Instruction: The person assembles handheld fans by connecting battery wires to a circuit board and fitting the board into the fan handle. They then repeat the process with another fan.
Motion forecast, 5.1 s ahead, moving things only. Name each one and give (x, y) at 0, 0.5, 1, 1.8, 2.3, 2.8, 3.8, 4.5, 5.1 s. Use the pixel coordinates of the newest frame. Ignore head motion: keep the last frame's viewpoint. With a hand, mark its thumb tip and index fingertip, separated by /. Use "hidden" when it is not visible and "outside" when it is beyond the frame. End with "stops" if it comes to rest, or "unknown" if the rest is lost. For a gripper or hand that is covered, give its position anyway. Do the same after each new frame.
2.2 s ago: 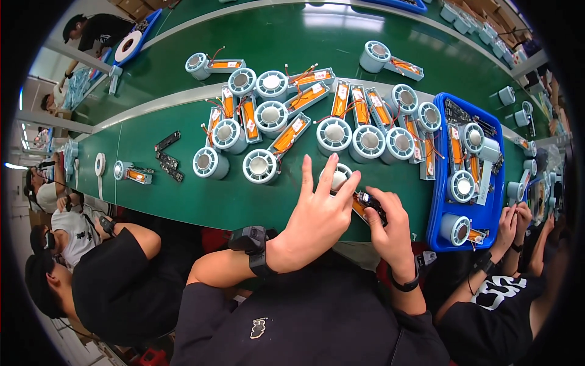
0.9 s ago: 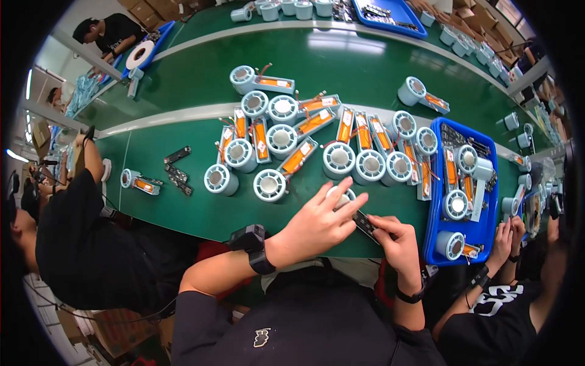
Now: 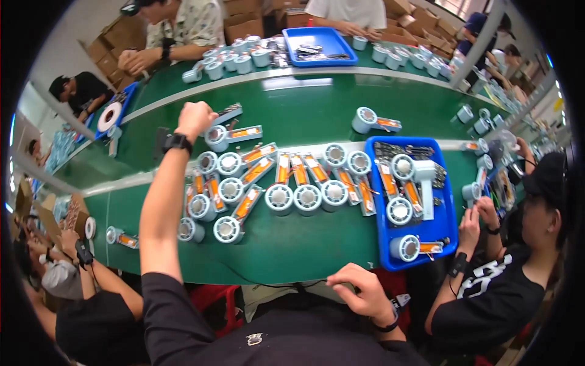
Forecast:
light blue handheld fan: (218, 116) (230, 128) stops
light blue handheld fan: (229, 136) (252, 164) (288, 249) stops
black circuit board: (229, 113) (243, 120) stops
black circuit board: hidden hidden hidden (261, 273) (252, 266) (264, 261) (274, 264) (279, 271) (264, 259)
left hand: (217, 122)/(214, 119) (248, 179)/(259, 162) (281, 247)/(300, 238) (268, 283)/(271, 263) (259, 266)/(255, 251) (267, 262)/(274, 252) (280, 271)/(277, 253) (284, 277)/(287, 262) (271, 266)/(269, 247)
right hand: (340, 280)/(337, 277) (446, 169)/(444, 161) (459, 161)/(461, 161) (288, 277)/(275, 264) (288, 260)/(279, 256) (284, 261)/(277, 254) (282, 261)/(278, 253) (289, 261)/(294, 248) (296, 241)/(298, 240)

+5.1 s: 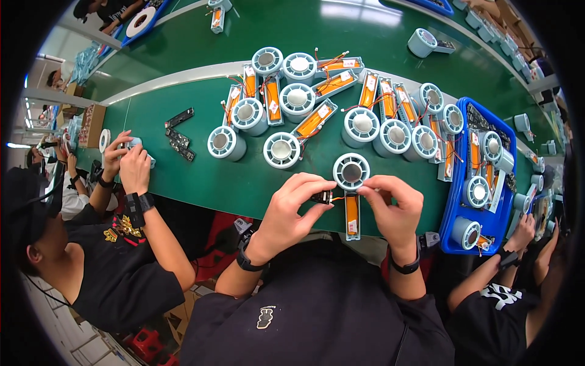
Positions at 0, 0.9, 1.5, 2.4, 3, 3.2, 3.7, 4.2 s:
black circuit board: (320, 197) (331, 200) (338, 205) (343, 205) (340, 205) stops
left hand: (325, 206)/(332, 184) (337, 210)/(342, 187) (341, 213)/(344, 192) (346, 214)/(349, 194) (345, 204)/(350, 194) (344, 205)/(349, 194) (331, 211)/(341, 193) (342, 211)/(347, 189)
right hand: (365, 185)/(368, 185) (346, 199)/(346, 196) (349, 198)/(350, 196) (354, 201)/(355, 198) (346, 205)/(350, 197) (345, 205)/(349, 198) (357, 200)/(358, 194) (354, 199)/(354, 197)

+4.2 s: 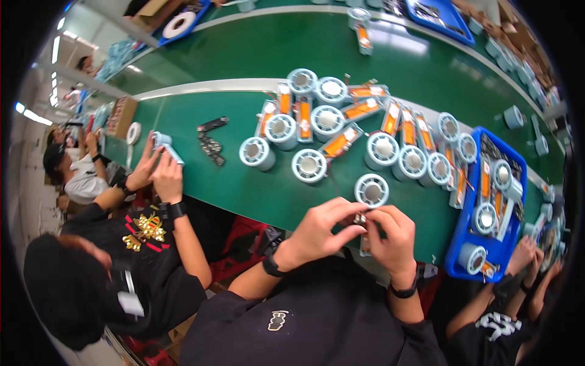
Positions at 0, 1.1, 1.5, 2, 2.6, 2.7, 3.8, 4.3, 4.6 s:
light blue handheld fan: (369, 203) (351, 210) (349, 212) (354, 206) (366, 213) (365, 217) (381, 233) (375, 225) (376, 235)
black circuit board: (356, 220) (338, 225) (335, 228) (342, 223) (382, 229) (383, 237) (394, 257) (388, 252) (396, 249)
left hand: (358, 229)/(365, 208) (373, 230)/(376, 215) (374, 232)/(378, 217) (374, 233)/(378, 215) (374, 227)/(379, 208) (380, 223)/(386, 207) (384, 215)/(387, 210) (378, 209)/(377, 203) (384, 217)/(382, 212)
right hand: (371, 219)/(371, 216) (378, 215)/(381, 217) (382, 217)/(386, 217) (383, 213)/(386, 217) (388, 234)/(389, 227) (394, 235)/(394, 226) (391, 224)/(388, 210) (390, 216)/(400, 197) (400, 218)/(411, 202)

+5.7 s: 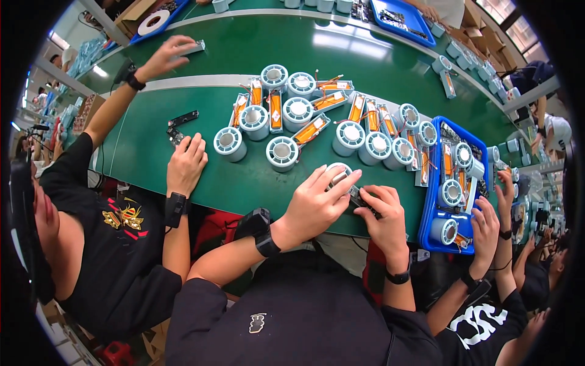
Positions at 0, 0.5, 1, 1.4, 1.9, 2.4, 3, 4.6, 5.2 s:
light blue handheld fan: (348, 187) (357, 192) (288, 37) (383, 66) stops
light blue handheld fan: (255, 112) (255, 112) (255, 112) (255, 112) (255, 112) (255, 112) (264, 114) (333, 177) (328, 188)
black circuit board: (363, 200) (370, 208) (391, 134) (401, 65) stops
left hand: (345, 201)/(346, 194) (347, 195)/(346, 191) (297, 44)/(297, 43) (327, 92)/(323, 86) (281, 237)/(284, 231) (305, 243)/(301, 241) (289, 134)/(270, 112) (342, 192)/(350, 189) (325, 215)/(338, 211)
right hand: (361, 206)/(363, 192) (380, 204)/(382, 191) (350, 206)/(364, 183) (346, 201)/(363, 177) (363, 184)/(371, 161) (359, 203)/(370, 182) (357, 204)/(362, 184) (357, 215)/(364, 192) (475, 178)/(473, 171)

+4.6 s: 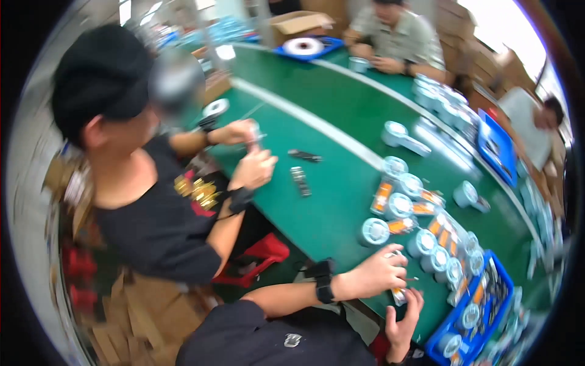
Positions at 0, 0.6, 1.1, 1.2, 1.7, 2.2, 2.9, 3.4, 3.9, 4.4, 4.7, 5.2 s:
black circuit board: hidden hidden hidden hidden (417, 312) (355, 285) (374, 286) (378, 285) (375, 285) (371, 284) (376, 286) (383, 289)
left hand: (393, 285)/(400, 285) (372, 296)/(383, 298) (376, 303)/(382, 299) (376, 299)/(383, 296) (360, 288)/(372, 277) (351, 295)/(367, 282) (370, 290)/(385, 283) (378, 289)/(389, 281) (378, 286)/(385, 279) (375, 288)/(381, 280) (381, 287)/(383, 285) (383, 295)/(394, 285)
right hand: (391, 308)/(407, 293) (491, 315)/(493, 308) (495, 299)/(499, 292) (496, 294)/(499, 287) (437, 318)/(441, 314) (385, 307)/(387, 293) (381, 290)/(384, 287) (386, 290)/(388, 286) (383, 288)/(385, 284) (381, 285)/(384, 284) (385, 287)/(389, 288) (392, 288)/(397, 291)

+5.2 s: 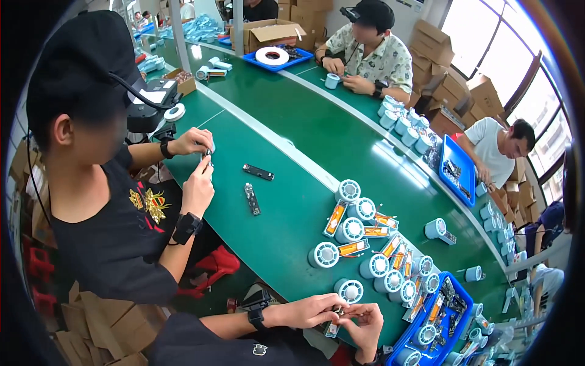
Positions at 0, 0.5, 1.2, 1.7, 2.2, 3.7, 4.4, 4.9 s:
left hand: (336, 316)/(348, 308) (332, 323)/(344, 308) (326, 313)/(333, 299) (328, 314)/(337, 302) (330, 309)/(338, 301) (323, 308)/(339, 301) (334, 312)/(344, 299) (339, 317)/(346, 306)
right hand: (345, 310)/(351, 313) (341, 307)/(342, 305) (337, 309)/(337, 305) (339, 308)/(340, 305) (337, 309)/(337, 303) (338, 308)/(341, 305) (342, 310)/(345, 305) (345, 309)/(349, 308)

